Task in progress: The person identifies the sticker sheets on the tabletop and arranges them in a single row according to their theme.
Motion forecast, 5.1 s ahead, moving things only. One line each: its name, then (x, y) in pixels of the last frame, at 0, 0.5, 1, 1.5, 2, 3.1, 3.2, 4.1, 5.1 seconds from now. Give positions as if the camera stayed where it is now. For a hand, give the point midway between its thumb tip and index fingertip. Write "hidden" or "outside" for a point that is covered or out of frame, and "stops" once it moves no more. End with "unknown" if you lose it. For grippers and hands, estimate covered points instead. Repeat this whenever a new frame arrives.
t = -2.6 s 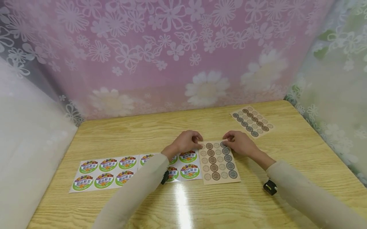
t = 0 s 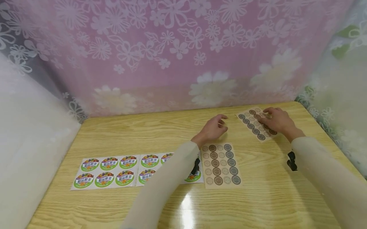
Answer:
kraft sheet of round brown and gray stickers: (257, 124) (251, 128) (242, 132) (242, 132) (242, 132) (242, 133) (242, 133) (242, 133) (244, 132)
left hand: (231, 122) (225, 122) (221, 122) (227, 122) (228, 123) (228, 124) (228, 123) (228, 124) (226, 121)
right hand: (264, 114) (255, 120) (247, 119) (244, 117) (244, 119) (239, 120) (239, 120) (241, 120) (245, 113)

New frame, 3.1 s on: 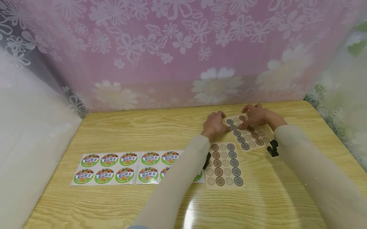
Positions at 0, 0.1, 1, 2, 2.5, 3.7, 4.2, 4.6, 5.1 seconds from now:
kraft sheet of round brown and gray stickers: (247, 132) (246, 132) (247, 133) (250, 131) (255, 132) (266, 164) stops
left hand: (232, 122) (232, 122) (232, 123) (231, 120) (235, 117) (252, 143) (251, 144) stops
right hand: (244, 119) (244, 119) (246, 119) (250, 112) (256, 112) (272, 142) (269, 142) stops

